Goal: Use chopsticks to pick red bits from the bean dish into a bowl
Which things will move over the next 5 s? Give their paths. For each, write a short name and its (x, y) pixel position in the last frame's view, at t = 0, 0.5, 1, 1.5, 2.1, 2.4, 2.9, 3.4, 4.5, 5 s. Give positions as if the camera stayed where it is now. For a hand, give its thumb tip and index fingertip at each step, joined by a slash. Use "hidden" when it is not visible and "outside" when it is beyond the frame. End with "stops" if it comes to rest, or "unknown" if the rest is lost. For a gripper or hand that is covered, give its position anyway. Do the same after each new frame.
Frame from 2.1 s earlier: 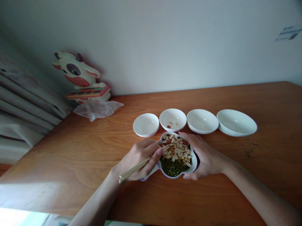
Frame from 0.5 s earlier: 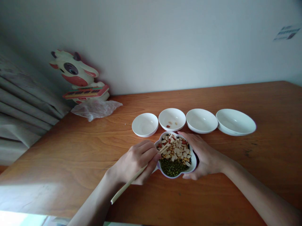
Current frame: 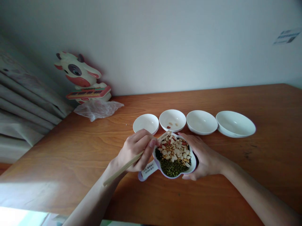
pair of wooden chopsticks: (138, 158) (143, 133) (136, 151) (142, 153) (144, 150) (145, 150) (144, 153) (143, 151) (134, 145) (141, 156)
left hand: (152, 143)/(159, 148) (153, 121)/(159, 129) (147, 140)/(156, 147) (158, 144)/(159, 153) (160, 140)/(160, 150) (161, 139)/(161, 151) (160, 143)/(162, 153) (162, 144)/(160, 156) (146, 132)/(155, 141) (157, 149)/(157, 156)

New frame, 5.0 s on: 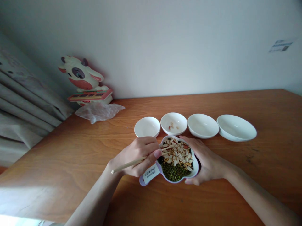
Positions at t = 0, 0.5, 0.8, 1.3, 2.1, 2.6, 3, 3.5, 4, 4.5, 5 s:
pair of wooden chopsticks: (143, 159) (146, 160) (148, 158) (146, 162) (145, 158) (145, 154) (142, 152) (144, 153) (143, 154) (143, 157) (144, 154)
left hand: (160, 152)/(159, 160) (163, 148)/(161, 159) (164, 146)/(162, 156) (165, 149)/(161, 160) (165, 147)/(161, 160) (166, 145)/(161, 160) (163, 142)/(159, 155) (166, 143)/(159, 157) (166, 147)/(160, 156) (164, 145)/(158, 153) (166, 144)/(156, 156)

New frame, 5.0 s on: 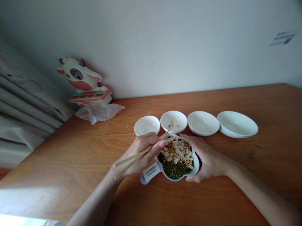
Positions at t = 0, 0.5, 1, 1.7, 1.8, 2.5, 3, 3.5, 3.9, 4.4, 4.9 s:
pair of wooden chopsticks: (144, 153) (144, 156) (143, 152) (145, 149) (145, 147) (139, 144) (145, 143) (138, 143) (145, 144) stops
left hand: (165, 142)/(157, 155) (163, 141)/(158, 152) (162, 140)/(163, 157) (164, 143)/(163, 148) (162, 141)/(161, 152) (159, 142)/(153, 153) (161, 141)/(158, 155) (158, 136)/(154, 154) (162, 137)/(161, 149) (161, 136)/(160, 149) (161, 138)/(161, 151)

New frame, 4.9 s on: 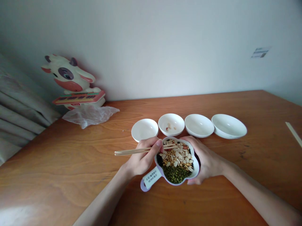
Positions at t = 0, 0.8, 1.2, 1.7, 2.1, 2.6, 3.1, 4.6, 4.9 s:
pair of wooden chopsticks: (145, 150) (145, 149) (144, 149) (145, 161) (157, 167) (217, 130) (204, 138) (205, 145) (207, 147)
left hand: (162, 141)/(161, 155) (161, 140)/(161, 154) (161, 140)/(161, 153) (161, 147)/(166, 138) (166, 157)/(164, 132) (171, 158)/(168, 135) (156, 135)/(156, 134) (153, 133)/(152, 134) (153, 134)/(152, 134)
right hand: (189, 185)/(180, 141) (191, 188)/(180, 144) (189, 187)/(179, 142) (189, 163)/(183, 142) (166, 162)/(161, 160) (198, 135)/(192, 135) (200, 129)/(192, 138) (212, 129)/(196, 146) (210, 130)/(195, 143)

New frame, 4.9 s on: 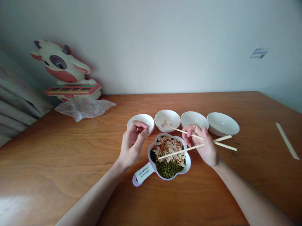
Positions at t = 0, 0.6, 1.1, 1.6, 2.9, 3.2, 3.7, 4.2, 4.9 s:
pair of wooden chopsticks: (200, 143) (200, 140) (201, 142) (199, 140) (199, 142) (199, 143) (198, 148) (155, 139) (150, 146)
left hand: (148, 128)/(147, 129) (148, 128)/(147, 129) (148, 128)/(147, 129) (149, 132)/(149, 130) (155, 142)/(157, 137) (155, 142)/(156, 138) (168, 153)/(164, 142) (166, 147)/(167, 153) (155, 138)/(157, 155)
right hand: (204, 126)/(189, 138) (211, 124)/(193, 144) (211, 124)/(195, 147) (206, 123)/(190, 139) (206, 127)/(190, 142) (210, 126)/(191, 147) (193, 136)/(188, 148) (170, 161)/(170, 142) (179, 146)/(178, 151)

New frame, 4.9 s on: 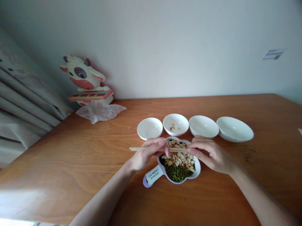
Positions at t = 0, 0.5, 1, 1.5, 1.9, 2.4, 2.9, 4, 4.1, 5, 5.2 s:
pair of wooden chopsticks: (160, 149) (158, 151) (161, 149) (158, 148) (154, 149) (155, 141) (154, 145) (156, 147) (155, 146) (145, 143) (147, 144)
left hand: (166, 142)/(167, 158) (160, 138)/(160, 159) (167, 144)/(161, 150) (160, 138)/(156, 154) (157, 136)/(157, 151) (149, 130)/(155, 147) (152, 133)/(161, 153) (160, 135)/(158, 152) (160, 136)/(158, 150) (144, 125)/(149, 152) (150, 131)/(154, 145)
right hand: (188, 150)/(187, 155) (189, 145)/(186, 147) (195, 137)/(191, 139) (196, 137)/(192, 138) (196, 138)/(191, 139) (196, 137)/(192, 139) (182, 153)/(177, 150) (184, 146)/(180, 137) (186, 144)/(183, 133) (194, 138)/(190, 136) (193, 139)/(189, 136)

